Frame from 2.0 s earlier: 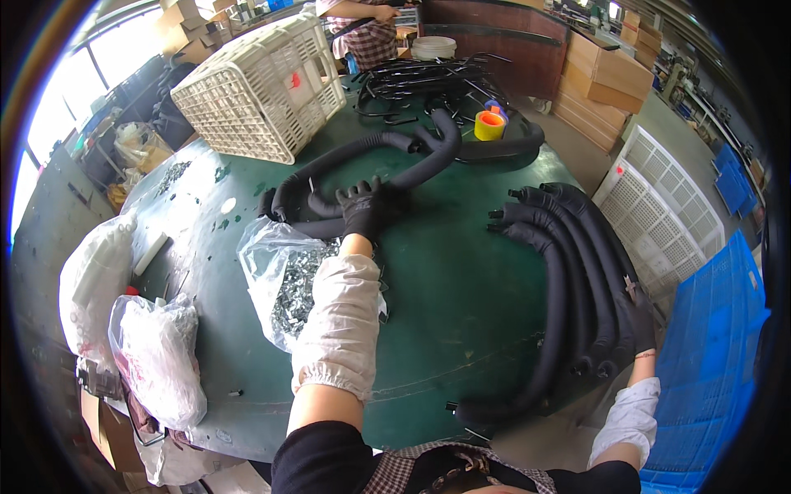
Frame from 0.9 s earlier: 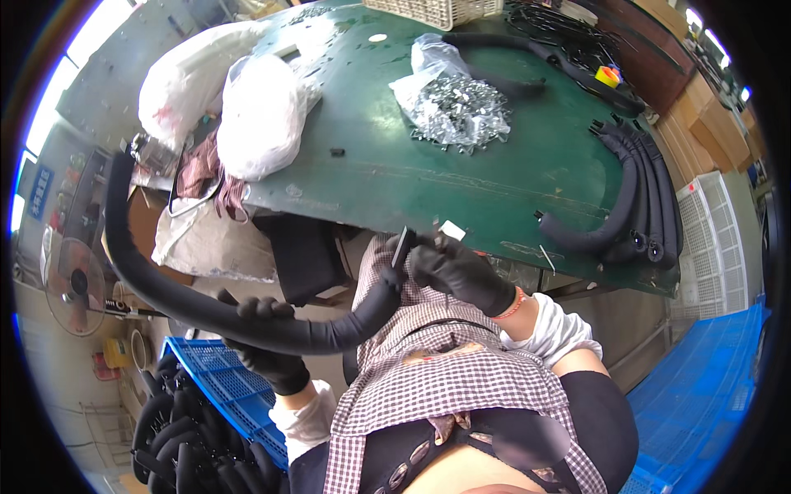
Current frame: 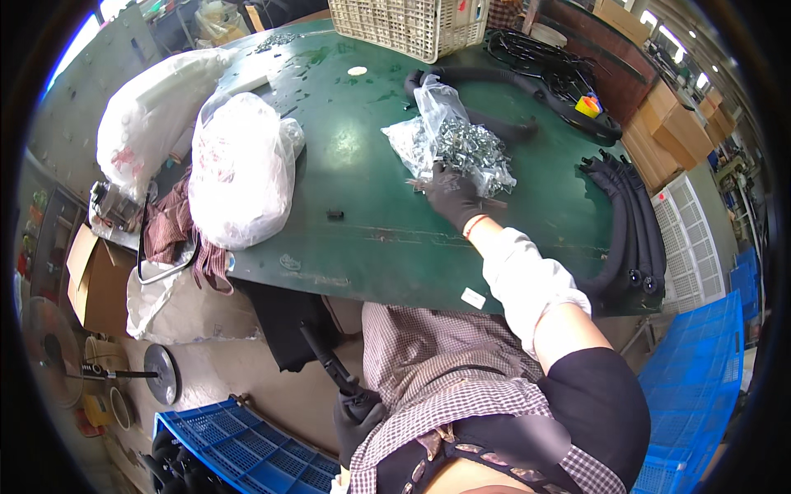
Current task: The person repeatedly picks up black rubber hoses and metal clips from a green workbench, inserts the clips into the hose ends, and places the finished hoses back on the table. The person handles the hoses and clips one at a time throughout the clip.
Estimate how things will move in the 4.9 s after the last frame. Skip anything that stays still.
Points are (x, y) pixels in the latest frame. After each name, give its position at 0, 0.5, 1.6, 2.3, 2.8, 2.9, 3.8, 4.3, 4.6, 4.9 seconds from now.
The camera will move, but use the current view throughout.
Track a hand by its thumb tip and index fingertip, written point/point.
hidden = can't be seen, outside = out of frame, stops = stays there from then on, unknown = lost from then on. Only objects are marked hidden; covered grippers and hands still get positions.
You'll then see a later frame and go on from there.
curved black foam-covered hose: (336, 368) (334, 357) (354, 386) (345, 388) (349, 389) (347, 388) (363, 395) stops
clear plastic bag of metal clips: (451, 146) (392, 136) (377, 164) stops
flat metal tool with notched tip: (455, 193) (323, 140) (459, 217) (423, 341) (413, 365) (415, 378) (428, 358) (425, 367) (428, 376) (449, 341)
small metal spring clip: hidden hidden hidden (411, 367) (401, 392) (409, 389) (420, 378) (429, 388) (436, 400) (435, 385)
left hand: (382, 404)/(360, 385) (374, 397)/(344, 377) (382, 436)/(343, 395) (397, 398)/(373, 371) (406, 387)/(399, 379) (413, 387)/(401, 376) (435, 409)/(421, 385) (437, 413)/(430, 392) (440, 420)/(432, 399) (435, 414)/(429, 396)
right hand: (424, 190)/(438, 166) (321, 146)/(325, 142) (444, 218)/(445, 214) (414, 360)/(399, 357) (407, 385)/(407, 377) (405, 398)/(418, 389) (426, 380)/(441, 361) (441, 388)/(450, 373) (445, 400)/(455, 377) (448, 378)/(433, 349)

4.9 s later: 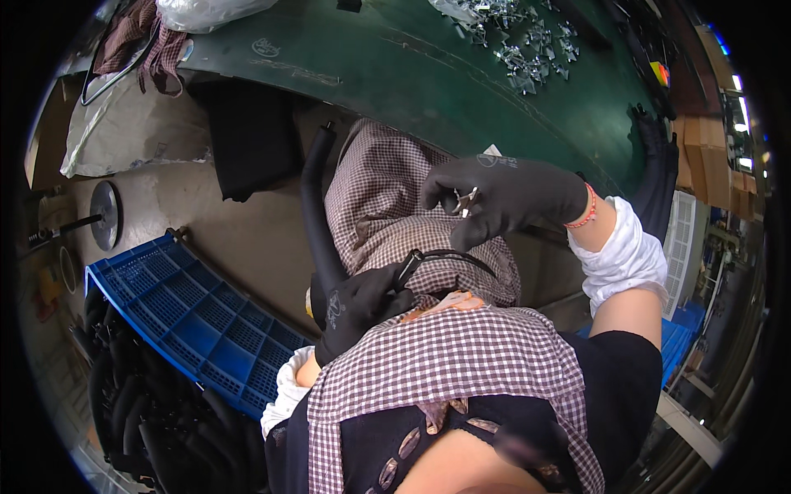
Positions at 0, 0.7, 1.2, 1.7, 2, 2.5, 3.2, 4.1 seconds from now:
curved black foam-covered hose: (320, 241) (319, 243) (310, 249) (309, 262) (309, 262) (309, 266) (315, 265) (317, 225)
flat metal tool with notched tip: (467, 204) (487, 186) (550, 152) (482, 242) (478, 242) (432, 247) (458, 242) (461, 194)
left hand: (406, 295)/(405, 269) (411, 301)/(411, 271) (394, 330)/(373, 230) (406, 299)/(385, 254) (405, 302)/(385, 267) (401, 298)/(375, 269) (393, 311)/(378, 264) (362, 286)/(335, 236)
right hand: (454, 257)/(435, 206) (464, 239)/(465, 235) (560, 108)/(503, 135) (486, 238)/(457, 238) (474, 248)/(455, 239) (442, 221)/(421, 249) (468, 222)/(447, 240) (509, 154)/(461, 176)

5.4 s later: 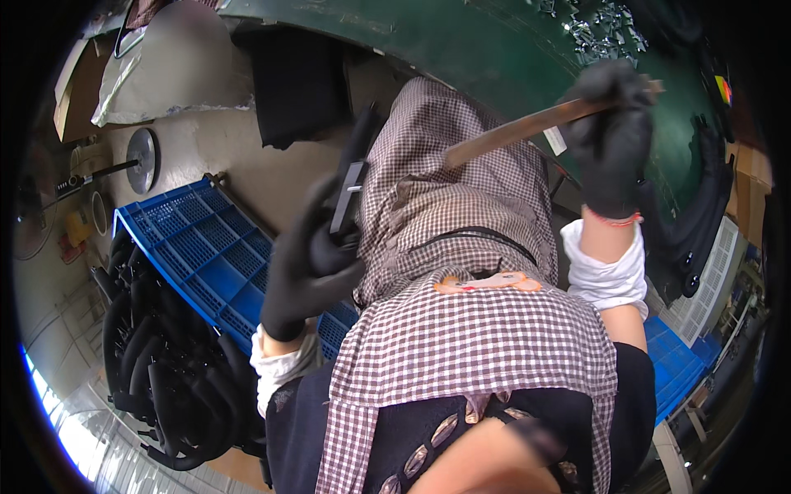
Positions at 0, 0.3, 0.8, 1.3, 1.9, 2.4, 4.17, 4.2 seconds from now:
curved black foam-covered hose: (351, 158) (299, 258) (373, 287) (350, 194) (361, 179) (369, 165) (341, 190) (341, 190)
flat metal tool with notched tip: (550, 119) (531, 110) (515, 152) (422, 189) (405, 181) (589, 51) (429, 186) (428, 186)
small metal spring clip: hidden hidden hidden hidden hidden (579, 44) (409, 213) (409, 213)
left hand: (361, 270)/(332, 182) (154, 371)/(110, 310) (202, 222)/(206, 197) (440, 256)/(415, 191) (416, 259)/(392, 192) (399, 235)/(378, 187) (409, 228)/(401, 208) (409, 228)/(400, 208)
right hand: (627, 83)/(586, 78) (523, 88)/(477, 93) (490, 189)/(483, 178) (407, 209)/(423, 198) (393, 197)/(413, 197) (581, 53)/(585, 50) (406, 225)/(421, 214) (406, 224)/(422, 213)

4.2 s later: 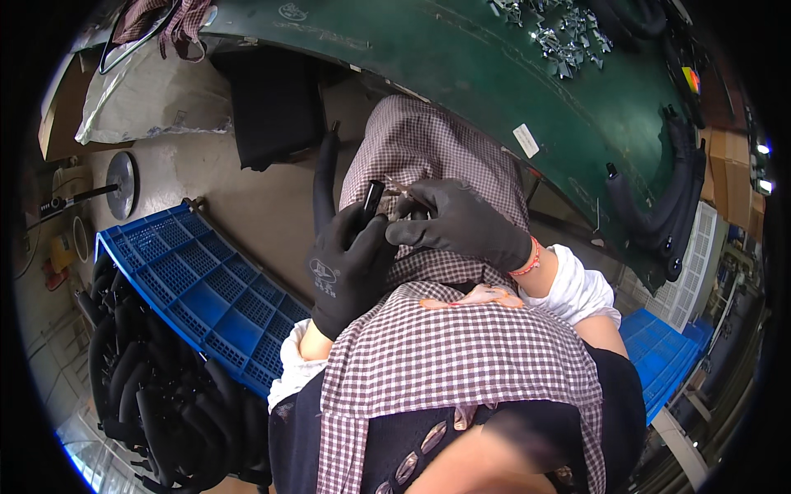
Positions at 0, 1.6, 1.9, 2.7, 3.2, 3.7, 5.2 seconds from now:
curved black foam-covered hose: (324, 204) (334, 219) (335, 214) (282, 249) (566, 112) (698, 234) (696, 198)
curved black foam-covered hose: (649, 22) (649, 22) (649, 22) (649, 22) (649, 22) (649, 22) outside
flat metal tool with notched tip: (408, 195) (433, 192) (491, 183) (590, 157) (567, 230) hidden (677, 79)
small metal spring clip: (391, 222) (409, 231) hidden hidden hidden hidden hidden
left hand: (391, 238)/(382, 218) (410, 261)/(394, 231) (416, 261)/(400, 231) (200, 266)/(180, 239) (174, 99)/(156, 47) (584, 199)/(588, 184) (581, 56)/outside
right hand: (388, 232)/(403, 223) (446, 214)/(439, 190) (475, 210)/(463, 206) (485, 201)/(478, 162) (579, 211)/(566, 131) (717, 219)/(715, 201) (562, 78)/outside

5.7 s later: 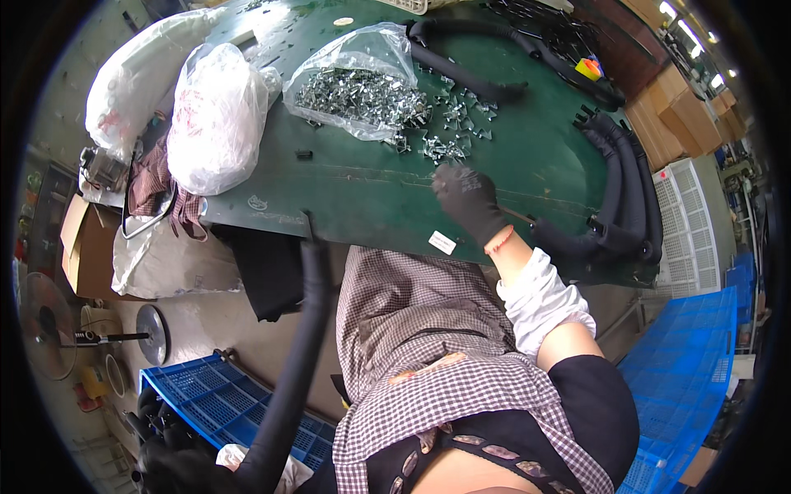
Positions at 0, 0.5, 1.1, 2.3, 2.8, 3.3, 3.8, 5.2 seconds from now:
curved black foam-covered hose: (300, 364) (328, 377) (316, 335) (331, 342) (323, 329) (329, 329) (329, 332) (338, 332)
flat metal tool with notched tip: (494, 205) (483, 178) (386, 325) (394, 287) (377, 312) (387, 308) (430, 276) (439, 286)
small metal spring clip: hidden (440, 152) (367, 348) hidden hidden hidden hidden hidden
left hand: (189, 435)/(160, 418) (243, 438)/(220, 395) (374, 345)/(357, 330) (387, 352)/(330, 309) (389, 341)/(342, 298) (379, 356)/(362, 328) (386, 352)/(349, 300) (412, 360)/(391, 321)
right hand: (436, 183)/(438, 178) (448, 162)/(444, 156) (371, 338)/(343, 312) (375, 309)/(362, 305) (351, 332)/(367, 329) (363, 320)/(364, 327) (432, 223)/(418, 242) (490, 177)/(483, 230)

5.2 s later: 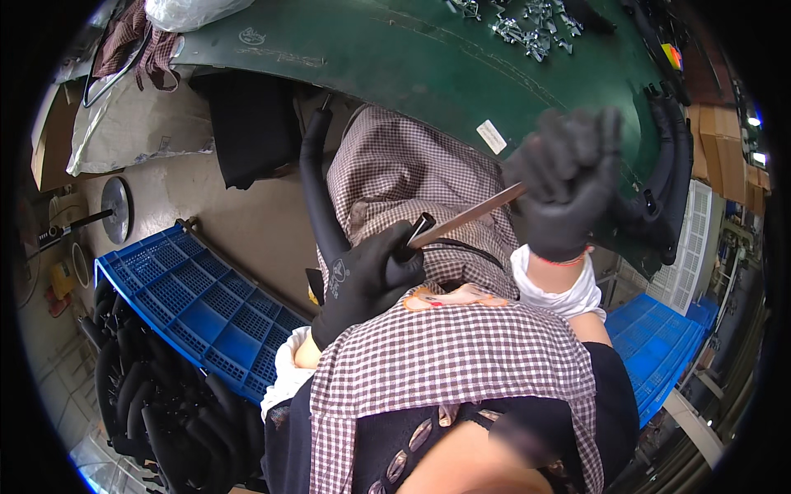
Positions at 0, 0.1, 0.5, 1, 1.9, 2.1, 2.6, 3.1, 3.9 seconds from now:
flat metal tool with notched tip: (501, 200) (521, 201) (482, 196) (404, 239) (405, 211) (438, 205) (431, 211) (410, 213) (494, 201)
small metal spring clip: hidden hidden (445, 200) (430, 218) (401, 250) (405, 247) (415, 239) hidden hidden
left hand: (421, 277)/(408, 221) (419, 274)/(409, 221) (390, 250)/(380, 199) (408, 243)/(406, 221) (396, 252)/(391, 237) (400, 253)/(390, 226) (412, 276)/(402, 235) (417, 285)/(412, 251) (421, 281)/(409, 245)
right hand: (614, 101)/(592, 159) (626, 101)/(604, 160) (454, 211)/(429, 184) (427, 250)/(397, 177) (404, 254)/(394, 249) (416, 253)/(413, 235) (436, 258)/(441, 232) (421, 272)/(431, 256) (466, 235)/(472, 230)

